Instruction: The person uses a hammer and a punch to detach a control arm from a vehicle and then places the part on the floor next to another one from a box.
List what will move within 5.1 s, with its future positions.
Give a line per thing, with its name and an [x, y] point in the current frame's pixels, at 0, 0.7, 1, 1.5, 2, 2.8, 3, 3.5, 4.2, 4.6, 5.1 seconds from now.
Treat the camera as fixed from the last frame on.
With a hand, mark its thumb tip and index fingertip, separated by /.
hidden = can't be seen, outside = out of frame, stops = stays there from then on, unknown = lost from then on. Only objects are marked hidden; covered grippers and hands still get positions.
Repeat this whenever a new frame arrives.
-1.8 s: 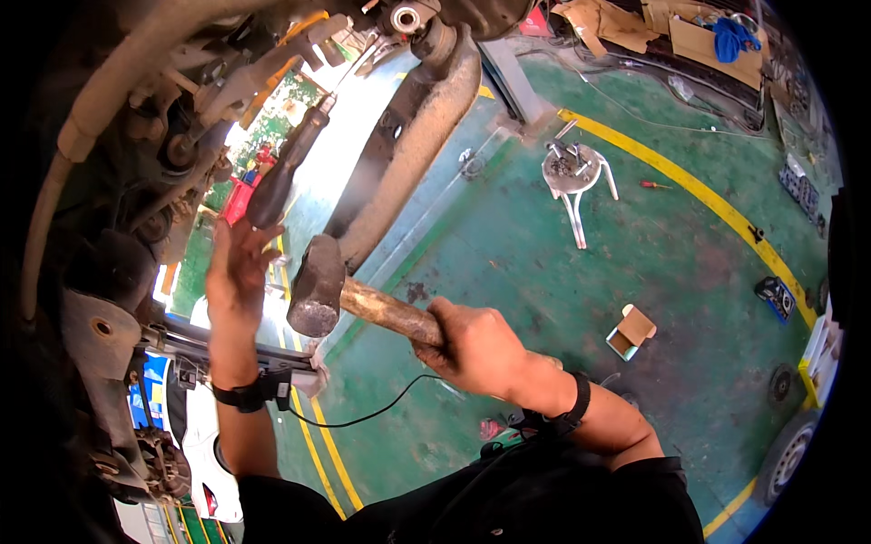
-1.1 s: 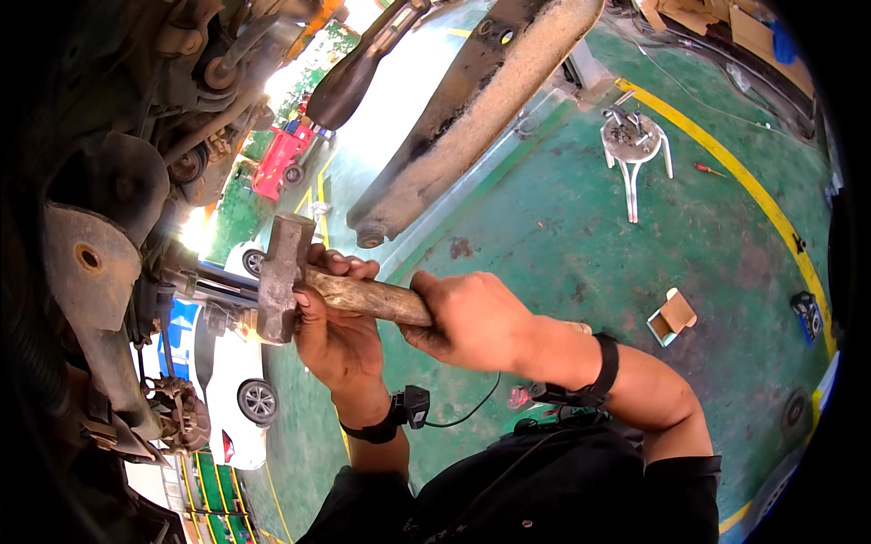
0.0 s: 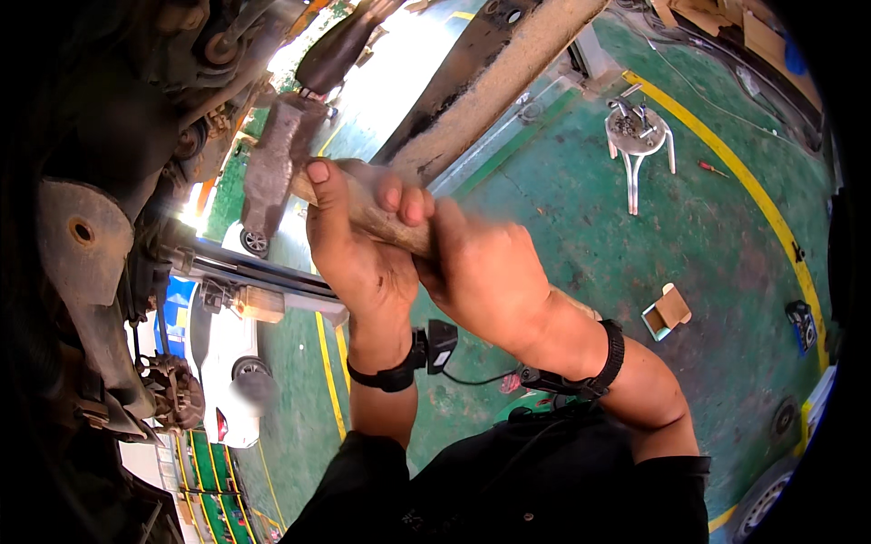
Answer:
sledgehammer with wooden handle: [374, 218] [374, 212] [363, 259] [328, 264] [335, 259] [358, 267] [380, 243] [370, 264] [408, 265] [401, 288] [394, 292]
black-handled screwdriver (punch): [361, 24] [361, 24] [361, 24] [361, 24] [346, 19] [346, 21] [367, 11] [363, 15] [367, 8] [373, 6] [368, 16]
left hand: [299, 170]/[359, 174] [303, 160]/[365, 167] [268, 241]/[318, 222] [218, 228]/[266, 213] [210, 214]/[263, 200] [234, 227]/[279, 214] [264, 162]/[330, 164] [232, 221]/[285, 202] [282, 184]/[337, 186] [268, 221]/[322, 213] [259, 258]/[306, 246]
right hand: [439, 251]/[445, 237] [422, 263]/[438, 232] [415, 273]/[418, 248] [415, 255]/[427, 218] outside outside/[370, 14] outside/[382, 5] outside/[364, 2] [355, 0]/[360, 12] [340, 6]/[343, 5] [350, 13]/[355, 15]

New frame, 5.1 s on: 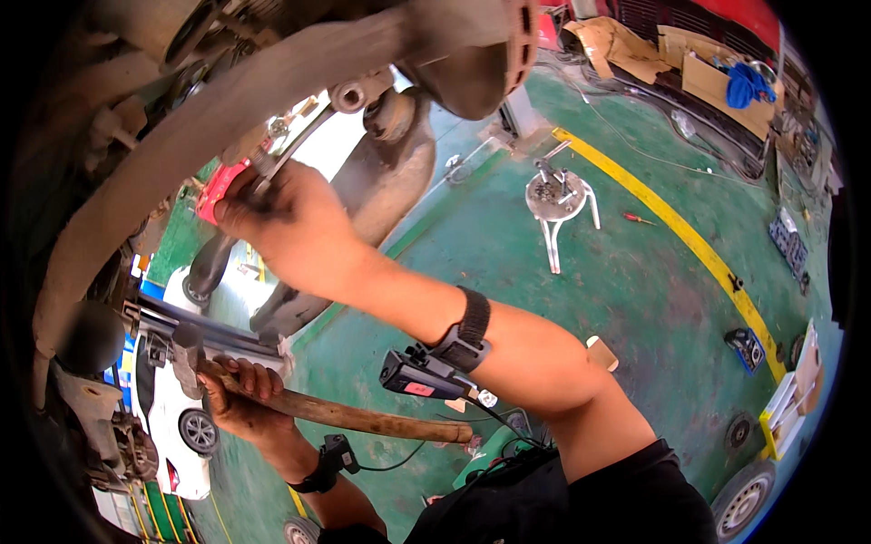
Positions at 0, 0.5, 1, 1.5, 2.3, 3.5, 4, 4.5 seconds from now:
sledgehammer with wooden handle: [293, 403] [299, 375] [383, 368] [504, 360] [527, 206] [532, 230] [506, 199] [527, 238]
black-handled screwdriver (punch): [248, 197] [245, 171] [236, 166] stops
dusty black control arm: [367, 204] [367, 204] [367, 204] [355, 217] [321, 206] [331, 209] [328, 217] [286, 210]
left hand: [196, 376]/[227, 368] [282, 389]/[303, 356] [373, 360]/[397, 349] [301, 358]/[306, 285] [209, 320]/[211, 273] [212, 312]/[218, 270] [216, 312]/[221, 273] [198, 315]/[203, 276]
right hand: [226, 215]/[232, 210] [228, 205]/[253, 203] [394, 403]/[412, 351] [480, 382]/[500, 382] [513, 242]/[545, 219] [495, 229]/[524, 228] [502, 233]/[523, 228] [506, 250]/[541, 232]

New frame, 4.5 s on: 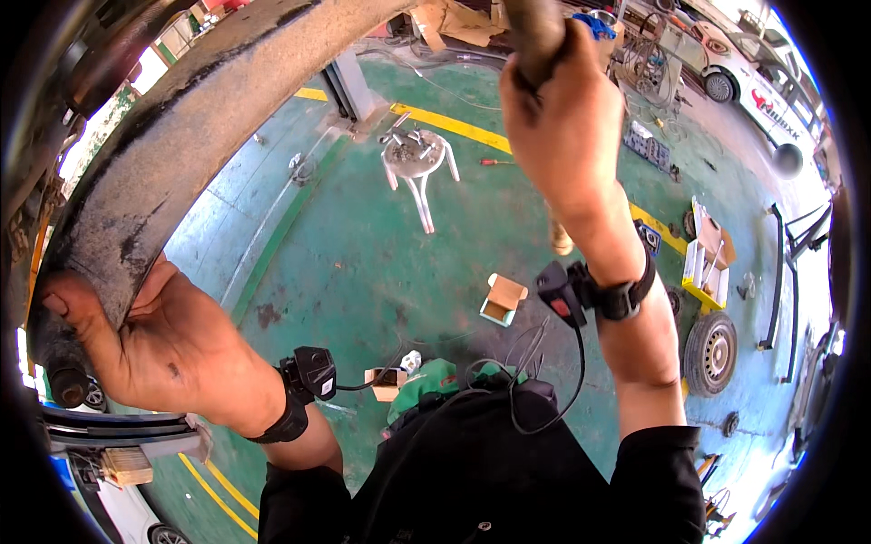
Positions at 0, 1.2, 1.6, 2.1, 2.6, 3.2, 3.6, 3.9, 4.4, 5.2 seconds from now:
sledgehammer with wooden handle: [538, 48] [534, 197] [536, 265] [577, 354] [521, 315] [334, 420] [202, 503] [269, 391] [216, 445] [202, 463]
black-handled screwdriver (punch): [116, 48] [116, 48] [116, 48] [116, 48] outside [147, 9] outside outside outside outside
dusty black control arm: [184, 136] [306, 157] [321, 191] [336, 40] stops
left hand: [69, 291]/[74, 231] [253, 331]/[208, 247] [330, 353]/[293, 276] [585, 281]/[583, 197] outside outside outside outside outside outside
right hand: [511, 71]/[552, 37] [512, 210]/[531, 203] [519, 278]/[535, 273] [553, 353]/[567, 354] [493, 308]/[529, 300] [321, 322]/[344, 355] [223, 397]/[234, 443] [273, 306]/[276, 362] [228, 355]/[225, 412] [221, 348]/[220, 416]

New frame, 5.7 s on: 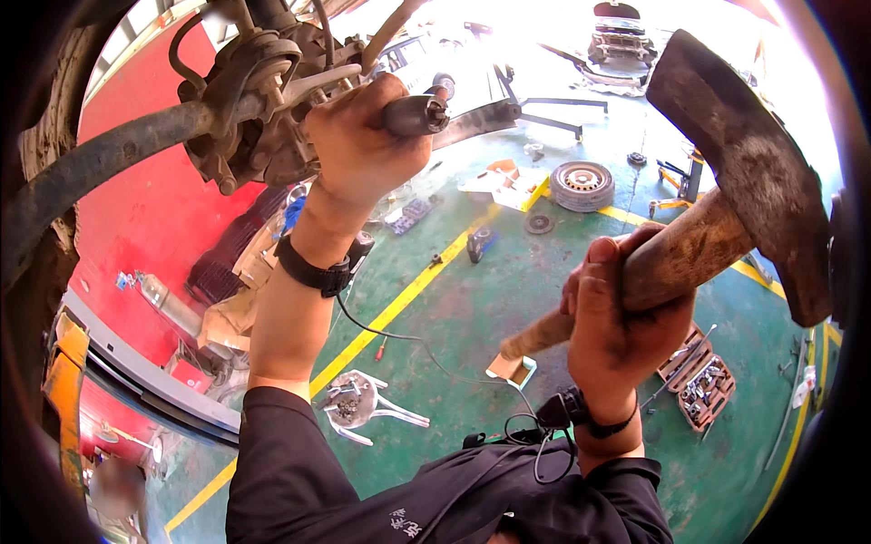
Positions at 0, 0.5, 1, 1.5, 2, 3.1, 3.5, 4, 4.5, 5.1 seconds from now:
sledgehammer with wooden handle: [674, 258] [625, 224] [527, 229] [576, 215] [621, 251] [619, 241] [573, 191] [472, 183] [379, 170] [370, 199]
black-handled screwdriver (punch): [401, 114] [407, 110] [393, 115] [386, 120] [390, 114] [346, 133] stops
dusty black control arm: [463, 124] [463, 124] [463, 124] [463, 124] [463, 124] [451, 137] [489, 129] [451, 144] [455, 173] [477, 204]
left hand: [421, 105]/[401, 112] [416, 105]/[400, 109] [411, 119]/[394, 117] [417, 108]/[393, 120] [422, 106]/[390, 116] [448, 122]/[437, 123] [467, 119]/[478, 132] [471, 112]/[492, 130] [483, 122]/[493, 128] [506, 162]/[515, 138]
right hand: [562, 252]/[598, 232] [545, 249]/[578, 225] [513, 269]/[547, 222] [546, 249]/[572, 227] [559, 267]/[588, 248] [606, 228]/[609, 230] [557, 184]/[560, 185] [471, 197]/[468, 192] [392, 186]/[380, 172] [380, 207]/[370, 189]

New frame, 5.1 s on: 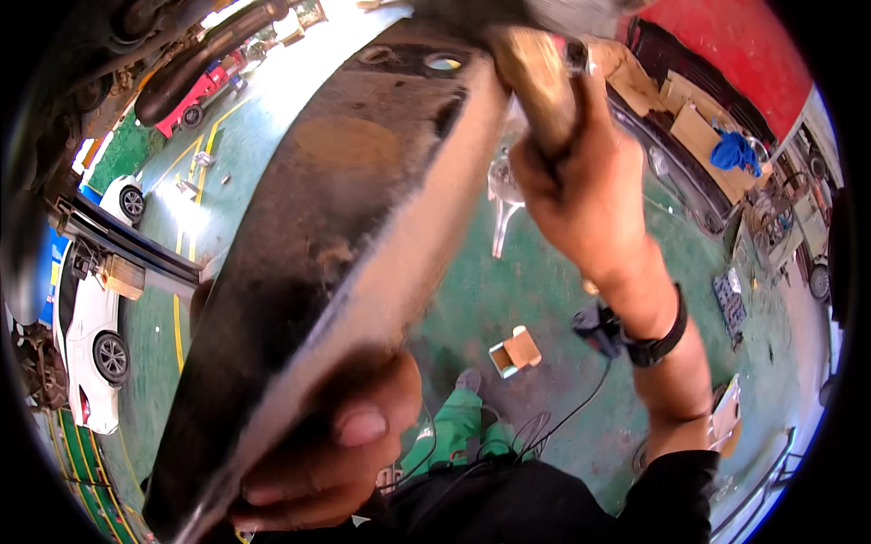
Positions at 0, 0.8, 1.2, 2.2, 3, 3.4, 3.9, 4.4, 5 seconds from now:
sledgehammer with wooden handle: [544, 102] [545, 88] [647, 104] [629, 96] [607, 120] [575, 130] [644, 128] [554, 115] [551, 123]
dusty black control arm: [327, 252] [329, 278] [326, 292] [291, 295] [291, 283] [294, 285] [300, 295] [298, 310] [297, 315]
left hand: [252, 306]/[334, 419] [281, 305]/[364, 395] [280, 308]/[369, 407] [256, 326]/[326, 422] [262, 318]/[309, 400] [263, 320]/[310, 404] [261, 332]/[317, 421] [279, 346]/[331, 403] [263, 354]/[313, 413]
right hand: [536, 125]/[572, 103] [535, 127]/[564, 101] [577, 117]/[630, 85] [562, 115]/[608, 83] [565, 134]/[604, 94] [550, 140]/[581, 106] [570, 142]/[610, 105] [543, 157]/[573, 117] [531, 165]/[569, 132]

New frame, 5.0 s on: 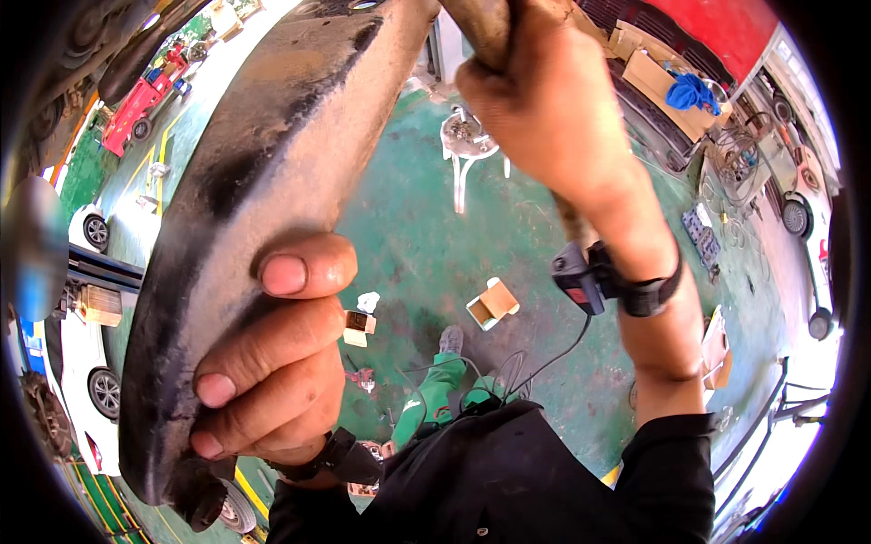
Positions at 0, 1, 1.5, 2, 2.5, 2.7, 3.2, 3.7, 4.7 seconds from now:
sledgehammer with wooden handle: [490, 30] [530, 28] [488, 34] [477, 47] [525, 42] [511, 29] [541, 162] [580, 201] [600, 140]
dusty black control arm: [259, 197] [252, 194] [258, 202] [251, 204] [271, 193] [243, 201] [310, 127] [330, 152] [262, 140]
left hand: [221, 225]/[273, 278] [215, 227]/[262, 271] [225, 230]/[270, 289] [220, 230]/[263, 285] [221, 237]/[268, 287] [203, 236]/[253, 292] [210, 229]/[332, 266] [213, 367]/[254, 293] [95, 381]/[93, 290]
right hand: [476, 68]/[508, 37] [497, 59]/[525, 26] [480, 69]/[506, 36] [471, 72]/[502, 41] [472, 80]/[501, 42] [491, 66]/[519, 26] [512, 176]/[527, 170] [562, 206]/[575, 211] [576, 173]/[577, 175]

